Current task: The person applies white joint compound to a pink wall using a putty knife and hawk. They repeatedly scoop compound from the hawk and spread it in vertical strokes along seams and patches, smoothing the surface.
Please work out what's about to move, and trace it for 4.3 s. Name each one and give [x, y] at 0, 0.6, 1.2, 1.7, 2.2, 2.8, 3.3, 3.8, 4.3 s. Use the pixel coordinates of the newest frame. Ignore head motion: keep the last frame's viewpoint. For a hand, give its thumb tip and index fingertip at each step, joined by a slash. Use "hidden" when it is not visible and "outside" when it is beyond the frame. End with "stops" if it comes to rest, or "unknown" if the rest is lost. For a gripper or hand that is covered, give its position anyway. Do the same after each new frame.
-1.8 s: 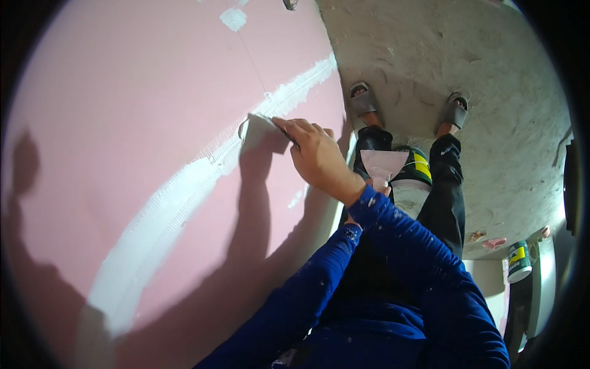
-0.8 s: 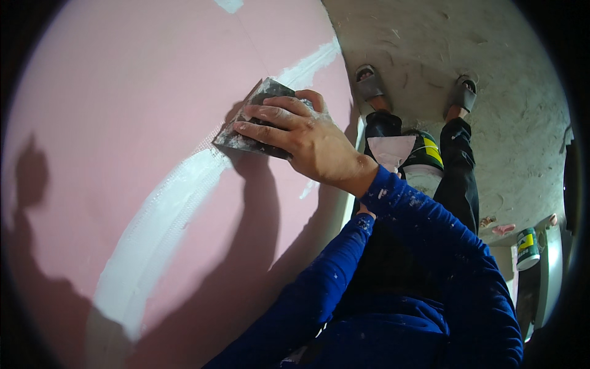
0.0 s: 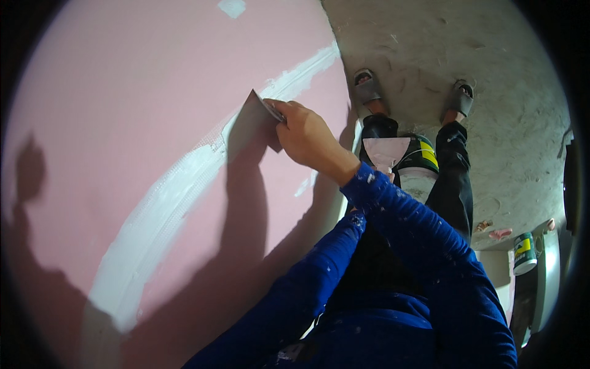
rectangular dark metal scraper: [270, 111] [252, 166] [266, 167] [243, 130] [237, 162] [245, 147] [253, 126] [223, 209] [292, 97]
right hand: [280, 124]/[269, 104] [268, 185]/[227, 163] [284, 183]/[247, 159] [260, 157]/[246, 123] [264, 176]/[215, 160] [269, 169]/[227, 146] [269, 141]/[258, 113] [267, 216]/[234, 184] [307, 111]/[280, 94]

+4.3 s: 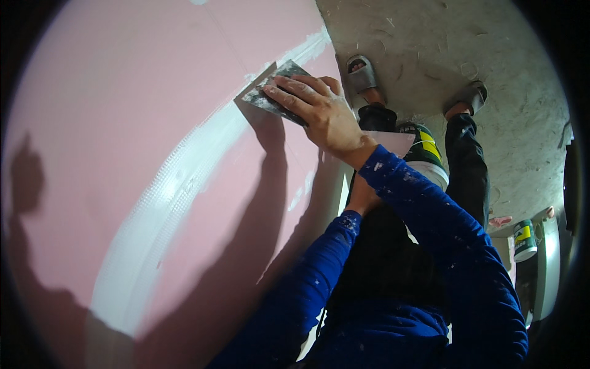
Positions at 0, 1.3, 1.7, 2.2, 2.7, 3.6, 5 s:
rectangular dark metal scraper: [281, 92] [242, 119] [275, 104] [277, 113] [267, 85] [298, 70] [264, 113]
wide putty knife with handle: [393, 145] [384, 145] [385, 141] [384, 145] [383, 139] [400, 135] [384, 150]
left hand: [390, 182]/[385, 164] [396, 166]/[379, 165] [390, 176]/[378, 165] [393, 166]/[378, 160] [389, 172]/[375, 168] [386, 178]/[378, 171] [394, 173]/[381, 170]
right hand: [300, 108]/[266, 89] [265, 147]/[255, 129] [293, 113]/[262, 95] [289, 135]/[265, 108] [283, 104]/[268, 79] [307, 81]/[285, 64] [293, 128]/[272, 104]

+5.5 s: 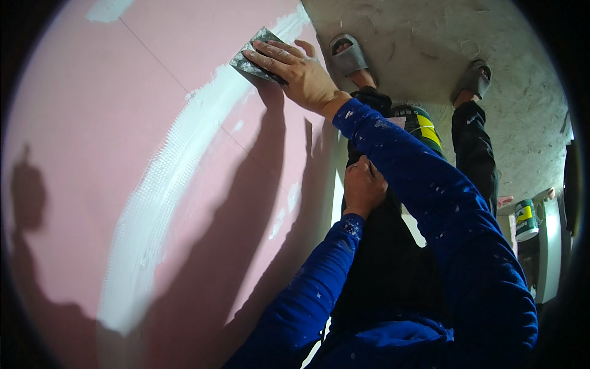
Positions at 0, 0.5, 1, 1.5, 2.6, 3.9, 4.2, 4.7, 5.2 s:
rectangular dark metal scraper: [264, 57] [283, 63] [229, 87] [292, 69] [272, 56] [295, 71] [266, 50] [198, 117] [516, 127]
wide putty knife with handle: [395, 124] [383, 124] [376, 134] [395, 125] [398, 119] [389, 128] [386, 131] [380, 136] [399, 130]
left hand: [382, 171]/[373, 166] [384, 171]/[377, 161] [387, 166]/[370, 155] [387, 171]/[375, 163] [382, 172]/[373, 163] [377, 170]/[371, 166] [379, 170]/[373, 164] [394, 159]/[375, 158] [404, 162]/[391, 150]
right hand: [273, 71]/[244, 53] [292, 81]/[276, 51] [256, 111]/[232, 85] [305, 77]/[280, 57] [284, 63]/[270, 49] [308, 83]/[288, 57] [281, 58]/[266, 39] [231, 150]/[210, 114] [520, 141]/[516, 108]

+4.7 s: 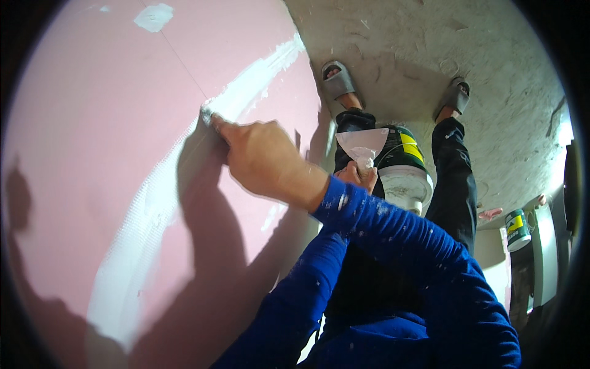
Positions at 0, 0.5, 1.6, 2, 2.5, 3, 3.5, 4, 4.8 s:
rectangular dark metal scraper: [212, 120] [476, 121] hidden hidden hidden hidden hidden hidden hidden
wide putty knife with handle: [362, 149] [378, 141] hidden hidden hidden hidden hidden hidden [379, 122]
left hand: [375, 169]/[359, 169] [383, 169]/[372, 160] unknown
right hand: [236, 148]/[221, 119] [480, 132]/[475, 106] unknown

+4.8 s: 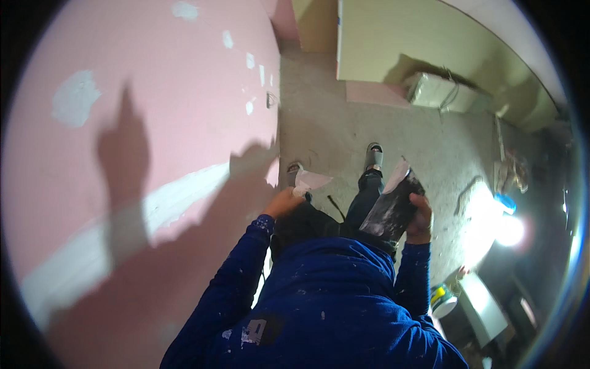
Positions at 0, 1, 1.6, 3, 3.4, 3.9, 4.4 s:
rectangular dark metal scraper: [395, 205] [333, 172] [270, 154] [259, 157] [274, 151] [268, 166] [268, 152]
wide putty knife with handle: [310, 183] [305, 206] hidden [303, 210] [324, 206] [325, 217] [328, 215]
left hand: [302, 199]/[296, 195] [305, 221]/[294, 218] [305, 225]/[296, 220] [301, 230]/[295, 220] [322, 217]/[318, 215] [325, 230]/[319, 227] [324, 232]/[318, 228]
right hand: [414, 195]/[401, 178] [339, 179]/[334, 173] [274, 160]/[268, 150] [264, 166]/[260, 156] [280, 158]/[276, 148] [270, 174]/[267, 162] [270, 158]/[267, 151]

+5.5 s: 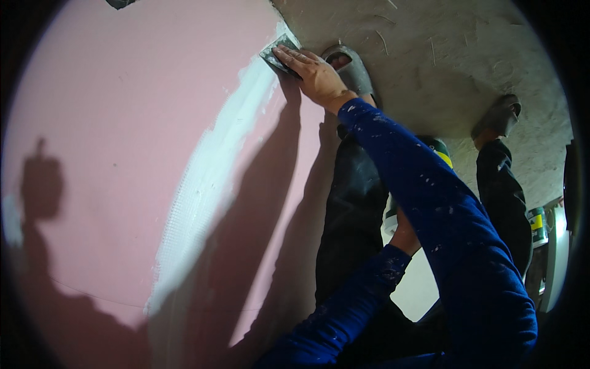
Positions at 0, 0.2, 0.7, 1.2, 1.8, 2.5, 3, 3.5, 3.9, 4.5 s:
rectangular dark metal scraper: [281, 55] [291, 80] [283, 57] [288, 74] [293, 56] [527, 132] [535, 168] [548, 143] [540, 147] [418, 78]
wide putty knife with handle: [443, 168] [442, 167] [441, 168] [440, 168] [459, 157] [485, 139] [503, 159] [490, 157] [489, 154] [462, 181]
left hand: [435, 213]/[433, 198] [433, 225]/[429, 205] [430, 222]/[425, 205] [428, 203]/[431, 190] [432, 193]/[436, 184] [469, 179]/[459, 156] [485, 193]/[480, 167] [469, 181]/[463, 153] [470, 179]/[460, 151] [448, 200]/[438, 186]
right hand: [298, 71]/[276, 50] [306, 96]/[288, 72] [294, 64]/[281, 50] [305, 94]/[303, 86] [289, 50]/[290, 47] [539, 159]/[525, 126] [542, 195]/[535, 164] [551, 163]/[530, 149] [544, 171]/[523, 169] [440, 82]/[413, 59]

